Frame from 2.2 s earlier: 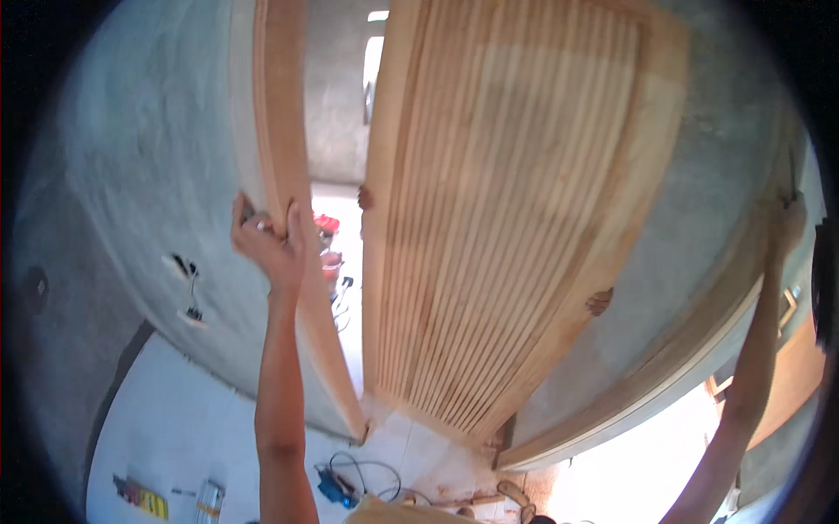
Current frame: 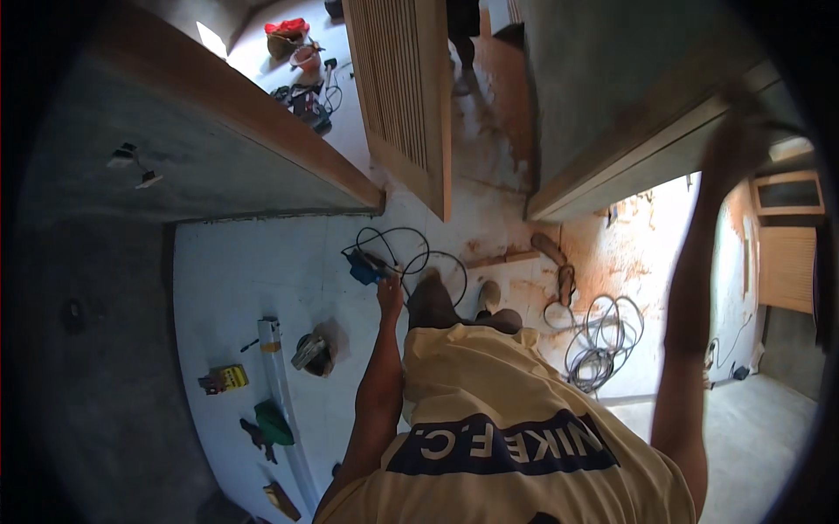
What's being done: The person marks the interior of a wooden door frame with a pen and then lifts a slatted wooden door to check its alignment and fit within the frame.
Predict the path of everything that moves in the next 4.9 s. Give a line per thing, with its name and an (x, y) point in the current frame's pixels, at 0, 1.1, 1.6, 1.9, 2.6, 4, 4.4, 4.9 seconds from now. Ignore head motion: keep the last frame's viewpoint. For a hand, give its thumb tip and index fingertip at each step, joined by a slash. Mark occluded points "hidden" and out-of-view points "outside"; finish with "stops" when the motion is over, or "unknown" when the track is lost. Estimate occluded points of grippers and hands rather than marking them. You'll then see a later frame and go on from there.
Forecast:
slatted wooden door: (404, 79) (382, 84) (440, 92) (462, 131) (503, 184) (505, 200) (495, 209) (487, 205)
black pen: hidden (403, 151) (453, 117) (491, 147) (584, 223) (571, 237) (553, 242) (543, 254)
left hand: (391, 277)/(384, 275) (396, 205)/(403, 214) (485, 188)/(495, 190) (516, 219)/(523, 211) (547, 303)/(568, 300) (559, 307)/(579, 302) (549, 308)/(570, 308) (544, 300)/(563, 300)

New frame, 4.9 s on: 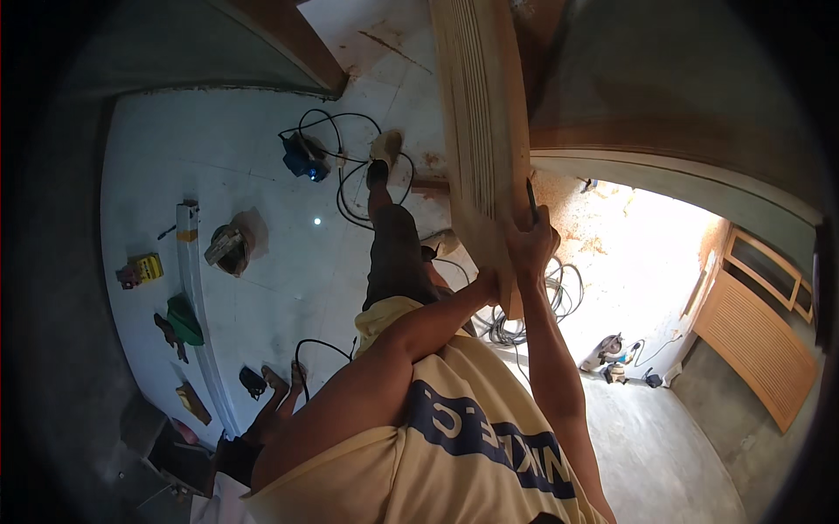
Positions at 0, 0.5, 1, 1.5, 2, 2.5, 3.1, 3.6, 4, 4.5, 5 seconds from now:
slatted wooden door: (482, 118) (476, 71) (465, 100) (491, 113) (484, 32) (496, 58) (486, 77) (501, 98) (524, 107) (542, 101) (565, 50)
black pen: (532, 203) (519, 169) (550, 273) (514, 270) (514, 262) (520, 263) (553, 298) (525, 284) (523, 285) (532, 284) (537, 280)
left hand: (504, 245)/(525, 254) (497, 227)/(515, 234) (501, 238)/(514, 235) (497, 234)/(521, 241) (494, 233)/(497, 232) (453, 149)/(467, 160) (518, 192)/(491, 169) (538, 199)/(527, 189) (544, 201)/(531, 188) (559, 209)/(547, 194) (570, 214)/(559, 194)
right hand: (508, 211)/(528, 211) (497, 192)/(521, 182) (504, 274)/(532, 265) (482, 274)/(505, 272) (486, 270)/(506, 267) (489, 261)/(509, 265) (534, 278)/(525, 281) (515, 269)/(502, 260) (501, 271)/(499, 260) (491, 271)/(503, 267) (503, 268)/(512, 265)

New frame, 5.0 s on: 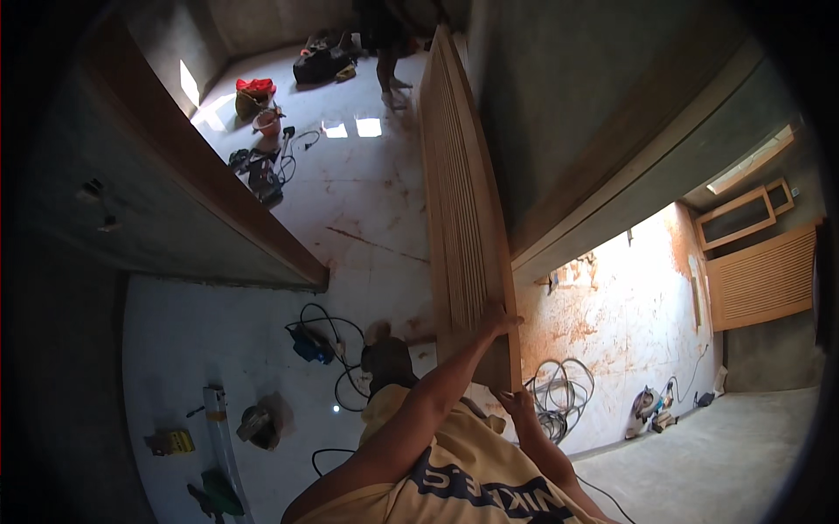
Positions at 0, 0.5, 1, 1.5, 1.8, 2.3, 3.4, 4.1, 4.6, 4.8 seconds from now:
slatted wooden door: (463, 196) (472, 220) (475, 291) (453, 305) (450, 302) (450, 300) (475, 273) stops
black pen: (527, 384) (553, 373) (581, 359) (566, 353) (565, 350) (561, 347) hidden hidden (497, 361) (494, 403)
left hand: (522, 319)/(510, 309) (531, 309)/(504, 290) (385, 359)/(387, 359) (387, 364)/(395, 372) (384, 365)/(391, 372) (385, 364)/(392, 370) (314, 411)/(307, 411) (309, 420)/(306, 424) (316, 402)/(312, 406) (333, 380)/(331, 385)
right hand: (494, 387)/(502, 383) (509, 385)/(521, 382) (558, 372)/(562, 378) (551, 385)/(559, 371) (552, 381)/(559, 368) (552, 375)/(558, 368) (507, 335)/(509, 335) (496, 339)/(497, 344) (498, 366)/(494, 369) (490, 407)/(484, 407)

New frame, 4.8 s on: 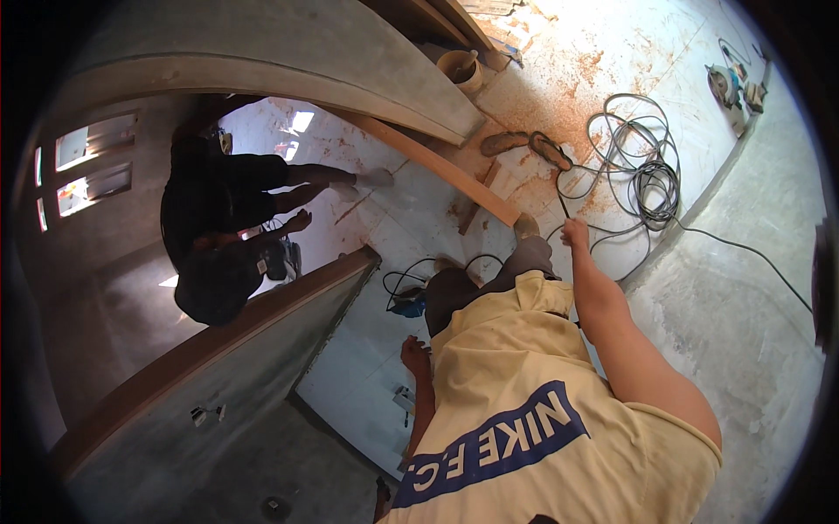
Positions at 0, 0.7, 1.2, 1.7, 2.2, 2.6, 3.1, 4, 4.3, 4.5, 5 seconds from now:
black pen: (564, 208) (601, 188) (598, 229) (441, 378) (504, 387) (529, 385) (618, 440) (744, 506) (744, 503) (743, 506) hidden
small white pen cap: hidden hidden (412, 314) (409, 360) (481, 379) (511, 377) (608, 436) hidden hidden hidden hidden
left hand: (408, 334)/(416, 335) (422, 312)/(431, 317) (399, 319)/(407, 309) (391, 359)/(407, 352) (464, 375)/(479, 369) (499, 373)/(512, 368) (497, 409)/(492, 385) (495, 411)/(489, 404) (520, 409)/(515, 402) (520, 409)/(514, 400) (506, 419)/(503, 413)
right hand: (563, 216)/(559, 219) (599, 188)/(600, 193) (586, 233)/(584, 224) (461, 390)/(462, 380) (517, 393)/(518, 384) (541, 392)/(539, 382) (673, 408)/(671, 394) (737, 512)/(756, 488) stops

